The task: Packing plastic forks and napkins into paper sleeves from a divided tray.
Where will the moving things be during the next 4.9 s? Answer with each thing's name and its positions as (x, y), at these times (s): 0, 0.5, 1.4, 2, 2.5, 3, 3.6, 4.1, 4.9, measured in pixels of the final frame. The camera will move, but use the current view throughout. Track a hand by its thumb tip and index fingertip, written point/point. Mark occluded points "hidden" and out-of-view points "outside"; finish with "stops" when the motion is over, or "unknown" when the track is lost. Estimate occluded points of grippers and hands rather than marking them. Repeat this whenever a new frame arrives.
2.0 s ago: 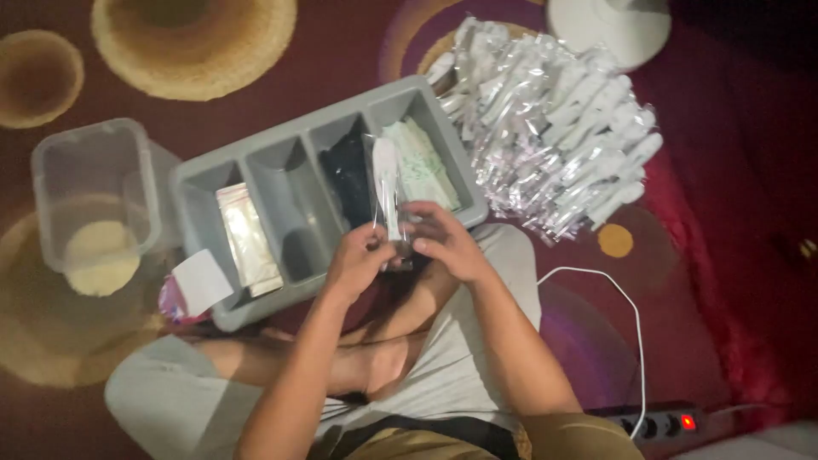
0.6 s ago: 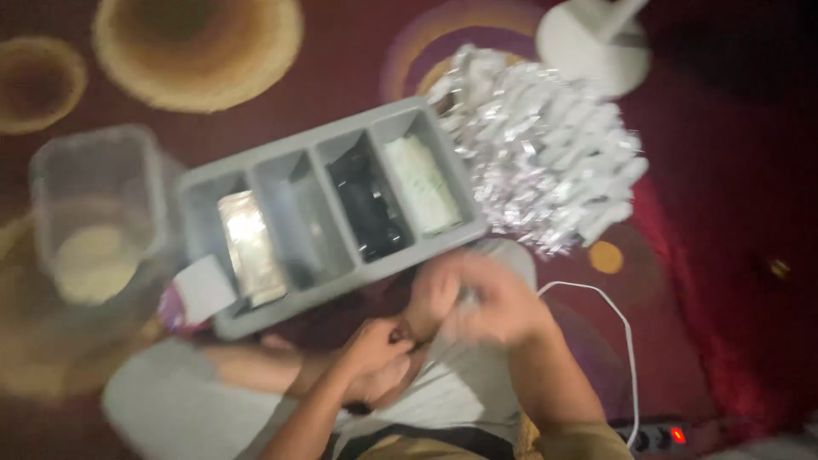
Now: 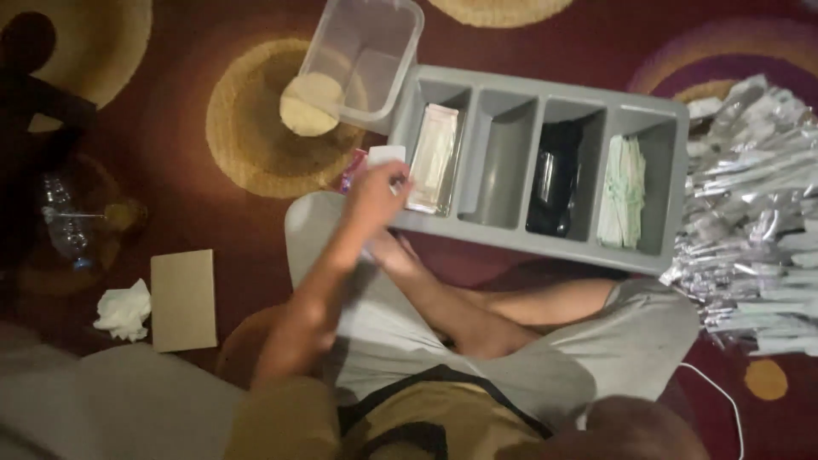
white paper napkin: (386, 157) (396, 161) (510, 244) (509, 237) (524, 252) (669, 260) (702, 247) (649, 234) (621, 221)
black plastic fork: hidden hidden hidden hidden hidden hidden hidden (579, 156) (652, 216)
left hand: (408, 187)/(407, 177) (385, 170)/(386, 167) (522, 221)/(526, 227) (512, 213)/(515, 215) (435, 177)/(431, 175) (565, 190)/(564, 185) (574, 177)/(565, 179) (578, 188)/(569, 187) (616, 247)/(614, 245)
right hand: (520, 319)/(515, 283) (567, 303)/(570, 263) (530, 294)/(541, 223) (513, 266)/(518, 255) (540, 242)/(540, 229) (688, 257)/(724, 245) (725, 256)/(754, 248) (715, 250)/(710, 230) (629, 232)/(652, 213)

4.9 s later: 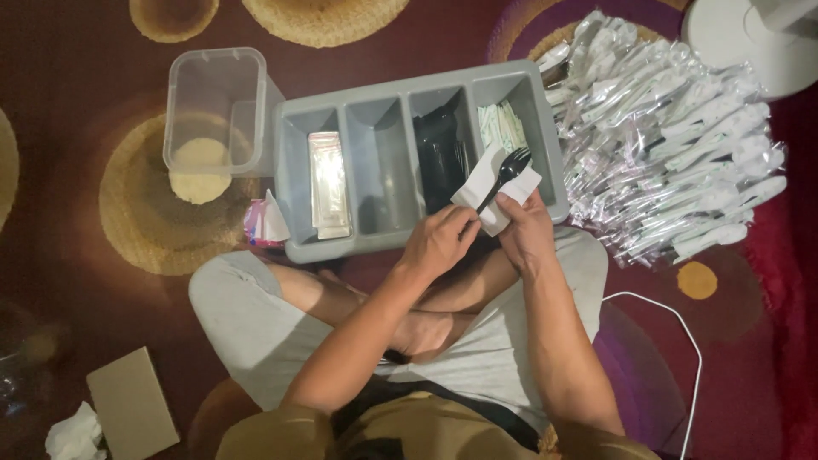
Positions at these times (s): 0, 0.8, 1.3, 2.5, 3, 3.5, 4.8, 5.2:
white paper napkin: (495, 188) (493, 197) (501, 202) (484, 194) (475, 198) (471, 199) (452, 219) (455, 211)
black plastic fork: (502, 179) (496, 187) (497, 207) (480, 205) (470, 214) (462, 224) (457, 222) (457, 218)
left hand: (476, 223)/(473, 221) (483, 234)/(469, 223) (472, 248)/(461, 238) (480, 232)/(467, 231) (459, 176)/(443, 161) (464, 184)/(467, 182) (457, 186)/(452, 173) (450, 179)/(450, 166)
right hand: (497, 198)/(512, 172) (484, 204)/(504, 177) (518, 192)/(525, 179) (489, 209)/(492, 185) (462, 220)/(470, 195) (462, 225)/(466, 205) (454, 228)/(508, 167) (457, 222)/(482, 175)

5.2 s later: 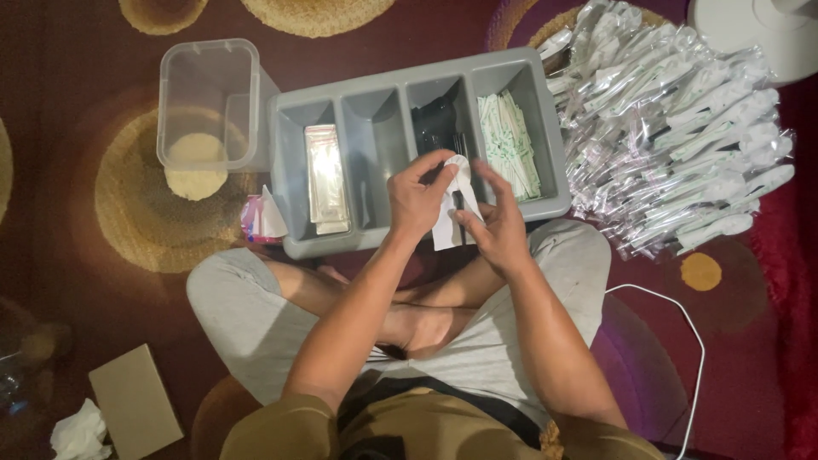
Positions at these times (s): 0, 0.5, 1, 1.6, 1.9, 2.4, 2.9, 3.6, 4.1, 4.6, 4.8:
white paper napkin: (456, 202) (462, 193) (474, 187) (479, 181) (479, 180) (484, 176) (485, 179) (513, 170) (659, 186) (648, 183) (649, 185)
left hand: (452, 168)/(451, 155) (452, 179)/(446, 171) (459, 213)/(458, 205) (462, 213)/(468, 205) (461, 214)/(468, 206) (464, 213)/(459, 217) (457, 214)/(456, 221) (481, 217)/(476, 211) (517, 173)/(523, 171) (528, 179)/(524, 179) (526, 182)/(526, 179)
right hand: (459, 213)/(485, 164) (465, 208)/(474, 173) (469, 209)/(484, 161) (487, 214)/(492, 159) (479, 205)/(499, 158) (471, 200)/(502, 156) (471, 204)/(505, 158) (492, 195)/(537, 154) (645, 190)/(701, 181) (635, 191)/(683, 176) (635, 194)/(680, 180)

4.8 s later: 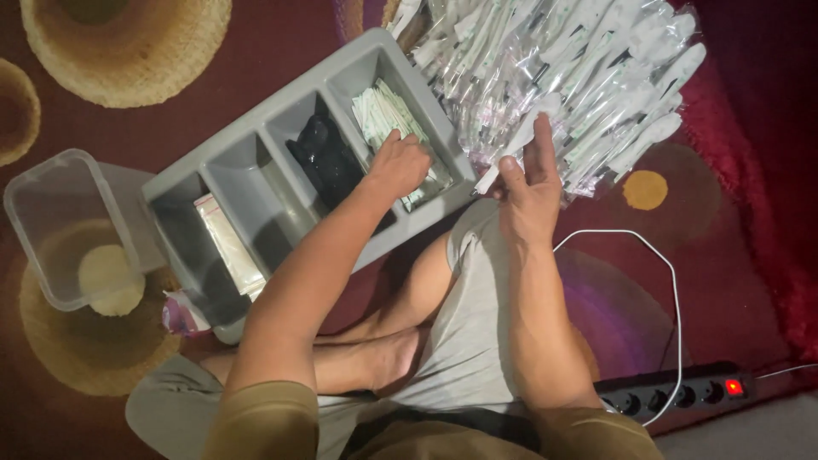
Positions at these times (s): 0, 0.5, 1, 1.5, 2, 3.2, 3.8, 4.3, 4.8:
white paper napkin: (519, 142) (513, 141) (511, 137) (434, 144) (400, 164) (366, 201) (355, 217) (349, 232) (367, 214)
toothpick in green-and-white wrapper: hidden hidden hidden (400, 180) (396, 174) (366, 214) (356, 227) (351, 239) (367, 222)
clear plastic sleeve: hidden hidden hidden hidden hidden (217, 235) (230, 280) (308, 302) (316, 282)
left hand: (422, 167)/(421, 162) (422, 167)/(423, 164) (424, 154)/(424, 161) (392, 193)/(390, 180) (379, 206)/(381, 196) (230, 252)/(236, 251) (236, 301)/(181, 251) (290, 316)/(297, 250) (288, 290)/(279, 243)
right hand: (506, 159)/(549, 123) (501, 155)/(541, 119) (499, 154)/(538, 119) (406, 188)/(458, 120) (393, 210)/(420, 138) (369, 225)/(372, 175) (354, 238)/(360, 185) (353, 253)/(354, 194) (365, 233)/(378, 177)

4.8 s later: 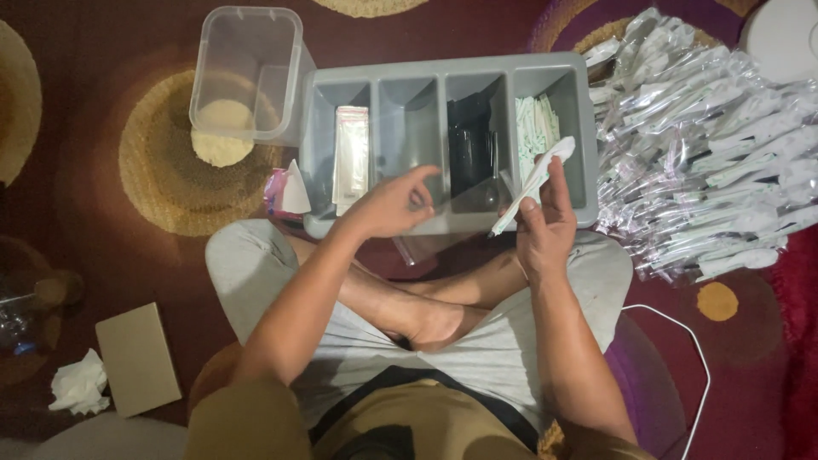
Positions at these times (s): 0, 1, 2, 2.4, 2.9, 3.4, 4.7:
white paper napkin: (533, 185) (516, 187) (445, 231) (448, 231) (447, 223) (422, 181) (422, 173)
toothpick in green-and-white wrapper: (528, 192) (513, 191) (450, 242) (451, 241) (451, 237) (434, 196) (429, 182)
clear plastic sleeve: (450, 220) (448, 177) (405, 176) (415, 192) (434, 210) (415, 176) (425, 178)
left hand: (427, 213)/(437, 174) (440, 180)/(433, 165) (423, 189)/(420, 173) (424, 201)/(423, 179) (447, 224)/(435, 196) (431, 182)/(413, 171) (467, 203)/(452, 210)
right hand: (524, 199)/(559, 161) (503, 206)/(542, 165) (455, 254)/(444, 214) (459, 253)/(467, 198) (456, 246)/(473, 190) (454, 228)/(461, 217) (460, 223)/(481, 211)

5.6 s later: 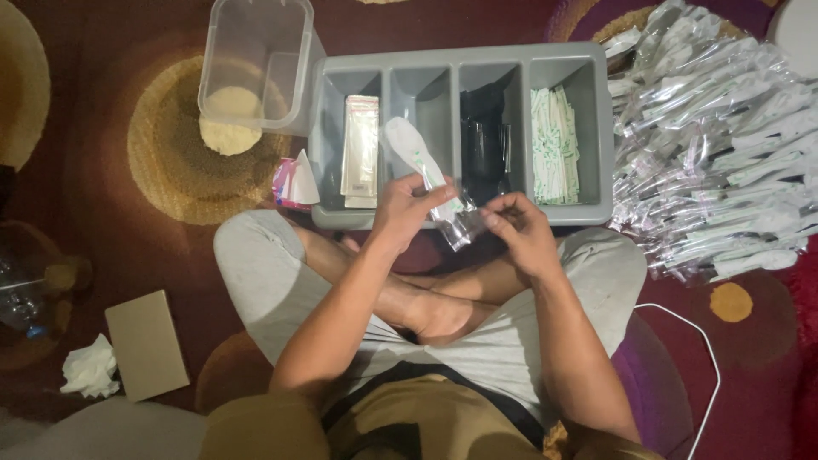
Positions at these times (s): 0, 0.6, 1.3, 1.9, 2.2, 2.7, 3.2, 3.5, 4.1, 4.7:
white paper napkin: (422, 165) (477, 202) (515, 192) (727, 178) outside hidden hidden hidden hidden hidden
toothpick in green-and-white wrapper: (431, 179) (476, 216) (502, 209) hidden hidden hidden hidden hidden hidden hidden
clear plastic sleeve: (429, 179) (474, 217) (509, 202) (717, 182) (817, 137) hidden hidden hidden hidden hidden
white paper napkin: (303, 180) (303, 180) (303, 180) (303, 180) (303, 180) (303, 180) (297, 162) (297, 175) (434, 254) (473, 245)
left hand: (457, 187)/(447, 183) (488, 245)/(484, 229) (498, 233)/(492, 242) (452, 258)/(451, 247) (452, 264)/(452, 244) (318, 184)/(318, 182) (325, 181)/(295, 177) (322, 192)/(325, 191) (410, 223)/(414, 216) (364, 164)/(365, 167)
right hand: (486, 218)/(489, 208) (502, 238)/(490, 210) (504, 216)/(512, 193) (694, 186)/(723, 164) (785, 150)/(811, 142) (553, 214)/(555, 192) (465, 215)/(469, 206) (465, 225)/(471, 203) (422, 276)/(432, 270) (480, 229)/(481, 215)

